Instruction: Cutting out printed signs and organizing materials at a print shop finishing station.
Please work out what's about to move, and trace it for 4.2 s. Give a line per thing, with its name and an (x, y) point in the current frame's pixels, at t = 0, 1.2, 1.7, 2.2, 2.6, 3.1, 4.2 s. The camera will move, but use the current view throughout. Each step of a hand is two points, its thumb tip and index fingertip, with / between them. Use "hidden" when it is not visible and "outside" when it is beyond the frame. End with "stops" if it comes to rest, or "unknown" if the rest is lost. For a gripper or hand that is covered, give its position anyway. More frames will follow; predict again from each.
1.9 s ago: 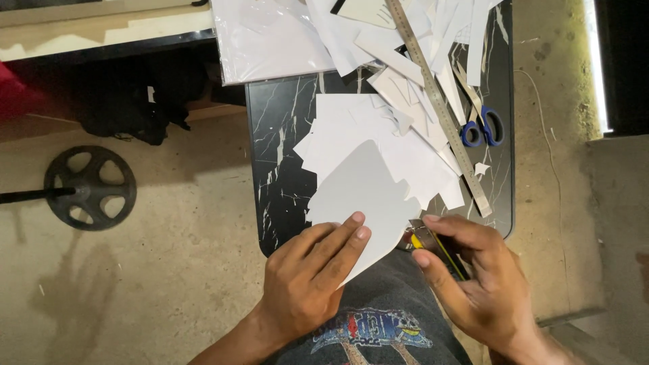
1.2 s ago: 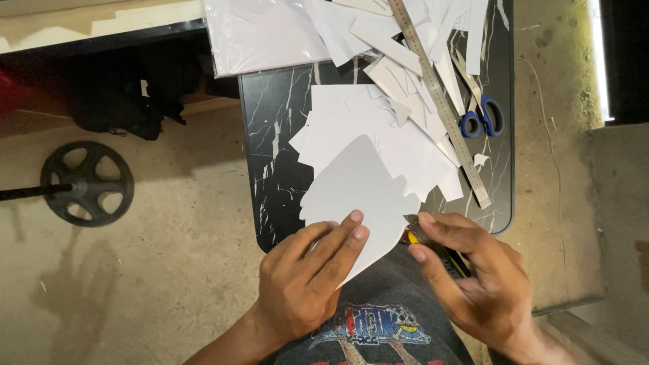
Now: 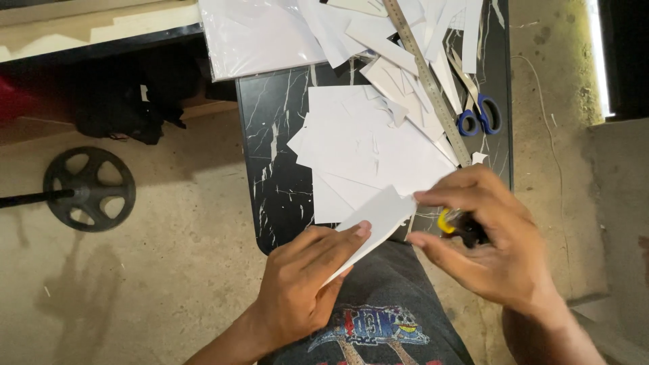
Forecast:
cream "Proof that I was invited" sign: (369, 225) (368, 241) (368, 240) (365, 236) (356, 224) (357, 225) (365, 206)
yellow and black utility knife: (458, 223) (441, 237) (454, 201) (439, 194) (443, 151) (443, 150) (420, 200)
left hand: (346, 262)/(362, 221) (343, 248)/(359, 223) (343, 245)/(357, 222) (340, 242)/(355, 221) (322, 180)/(336, 157) (322, 179)/(334, 158) (344, 223)/(346, 184)
right hand: (417, 234)/(426, 190) (397, 225)/(397, 210) (403, 210)/(405, 189) (403, 199)/(397, 181) (393, 161)/(405, 139) (395, 164)/(392, 129) (404, 202)/(427, 161)

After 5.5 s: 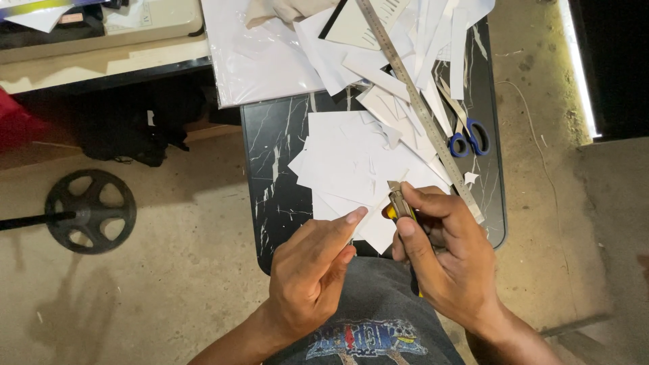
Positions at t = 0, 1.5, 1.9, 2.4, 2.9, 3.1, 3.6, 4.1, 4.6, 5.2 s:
cream "Proof that I was invited" sign: (367, 218) (368, 221) (367, 228) (373, 250) (360, 237) (365, 245) (372, 242) (410, 291) (415, 297) (401, 280)
yellow and black utility knife: (408, 228) (421, 213) (447, 220) (439, 169) (450, 161) (438, 183) (443, 191) (442, 219) (436, 226) (463, 184)
left hand: (354, 249)/(354, 212) (349, 257)/(348, 223) (345, 257)/(350, 223) (349, 261)/(358, 226) (317, 219)/(326, 192) (304, 208)/(314, 183) (310, 237)/(324, 210) (332, 259)/(357, 261) (339, 275)/(364, 262) (339, 261)/(361, 258)
right hand: (404, 225)/(404, 194) (389, 222)/(392, 204) (401, 216)/(416, 180) (405, 177)/(414, 194) (417, 164)/(407, 167) (407, 195)/(398, 186) (409, 209)/(402, 193) (416, 242)/(398, 223) (423, 251)/(395, 228) (451, 197)/(453, 149)

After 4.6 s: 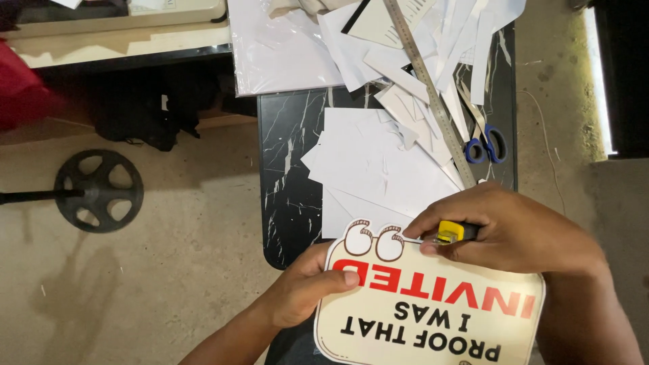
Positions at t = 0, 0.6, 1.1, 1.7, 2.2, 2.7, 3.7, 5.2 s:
cream "Proof that I was invited" sign: (430, 302) (416, 284) (412, 279) (429, 269) (436, 263) (434, 258) stops
yellow and black utility knife: (454, 232) (488, 191) (549, 261) (450, 306) (447, 302) (444, 297) stops
left hand: (355, 274)/(379, 264) (355, 261)/(375, 259) (364, 272)/(382, 267) (374, 285)/(395, 282) (374, 285)/(396, 284) (372, 279)/(389, 283) (378, 280)/(391, 287) (377, 276)/(387, 288)
right hand: (439, 257)/(412, 232) (475, 203)/(480, 156) (492, 262)/(490, 213) (415, 288)/(450, 267) (411, 283)/(445, 266) (406, 276)/(439, 261) stops

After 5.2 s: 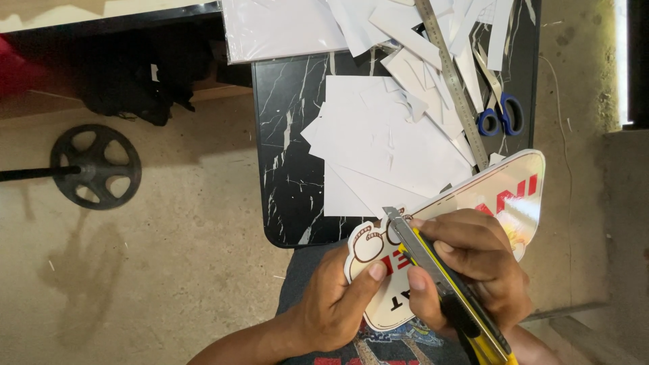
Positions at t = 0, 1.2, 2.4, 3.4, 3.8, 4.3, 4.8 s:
cream "Proof that I was invited" sign: (444, 241) (443, 244) (442, 249) (441, 256) stops
left hand: (380, 264)/(390, 276) (379, 262)/(388, 274) (375, 262)/(393, 263) (371, 265)/(393, 261) stops

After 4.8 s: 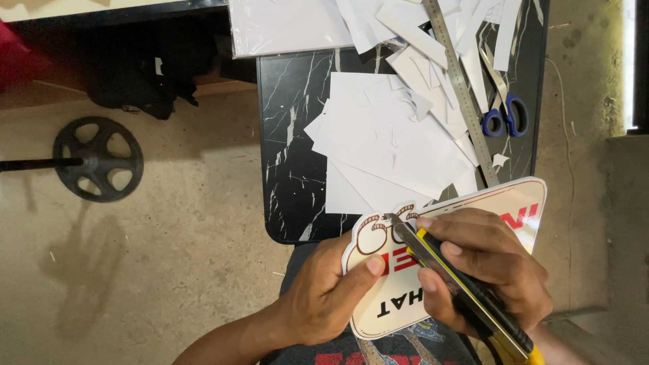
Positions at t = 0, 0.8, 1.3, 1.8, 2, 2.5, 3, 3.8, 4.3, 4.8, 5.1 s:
cream "Proof that I was invited" sign: (444, 257) (417, 248) (409, 262) (418, 255) (428, 259) (435, 267) (428, 256) (431, 247) (422, 238) (413, 239) (406, 213)
yellow and black utility knife: (465, 290) (524, 252) (455, 220) (490, 151) (562, 150) (605, 166) (565, 248) (474, 282) (587, 205) (592, 201) (534, 153)
left hand: (379, 258)/(402, 254) (381, 254)/(393, 243) (386, 262)/(386, 262) (371, 240)/(380, 248) (361, 233)/(375, 238) (358, 234)/(377, 236) (361, 238)/(380, 239) (369, 239)/(387, 240) (335, 220)/(360, 213) (305, 207)/(342, 201) (290, 190)/(337, 187)
right hand: (422, 265)/(455, 250) (457, 243)/(497, 203) (413, 238)/(404, 208) (448, 131)/(455, 116) (508, 125)/(538, 106) (542, 132)/(584, 112) (500, 234)/(524, 177) (423, 266)/(455, 229) (533, 179)/(573, 165) (532, 177)/(574, 161) (489, 139)/(511, 124)

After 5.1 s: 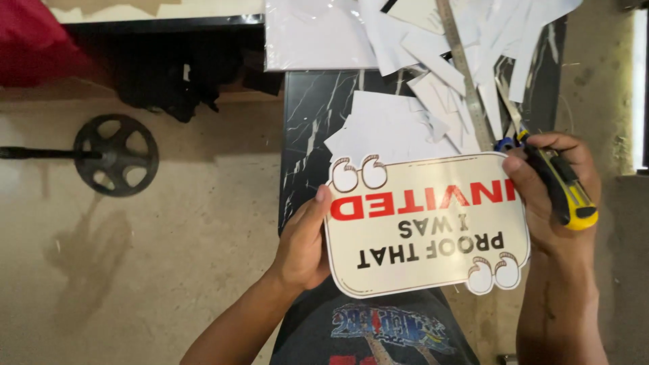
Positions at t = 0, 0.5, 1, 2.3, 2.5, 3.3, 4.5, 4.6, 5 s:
cream "Proof that I was invited" sign: (427, 223) (414, 221) (403, 210) (429, 200) (451, 196) (447, 192) (464, 166) (468, 159) (431, 147)
yellow and black utility knife: (556, 177) (552, 179) (546, 183) (506, 213) (521, 221) (501, 214) (520, 189) (527, 184) (487, 190)
blue "Sana All Mahal" sign: hidden hidden hidden hidden hidden hidden (350, 134) (351, 136) (367, 140)
left hand: (320, 190)/(363, 191) (313, 185)/(357, 180) (307, 185)/(344, 176) (363, 175)/(371, 170) (371, 147)/(388, 149) (389, 99)/(390, 100) (333, 186)/(322, 169) (344, 193)/(335, 168) (377, 200)/(371, 174)
right hand: (513, 161)/(535, 148) (504, 162)/(529, 141) (513, 163)/(523, 149) (478, 204)/(488, 194) (498, 208)/(505, 199) (486, 203)/(494, 198) (504, 176)/(509, 171) (509, 171)/(515, 166) (458, 185)/(474, 165)

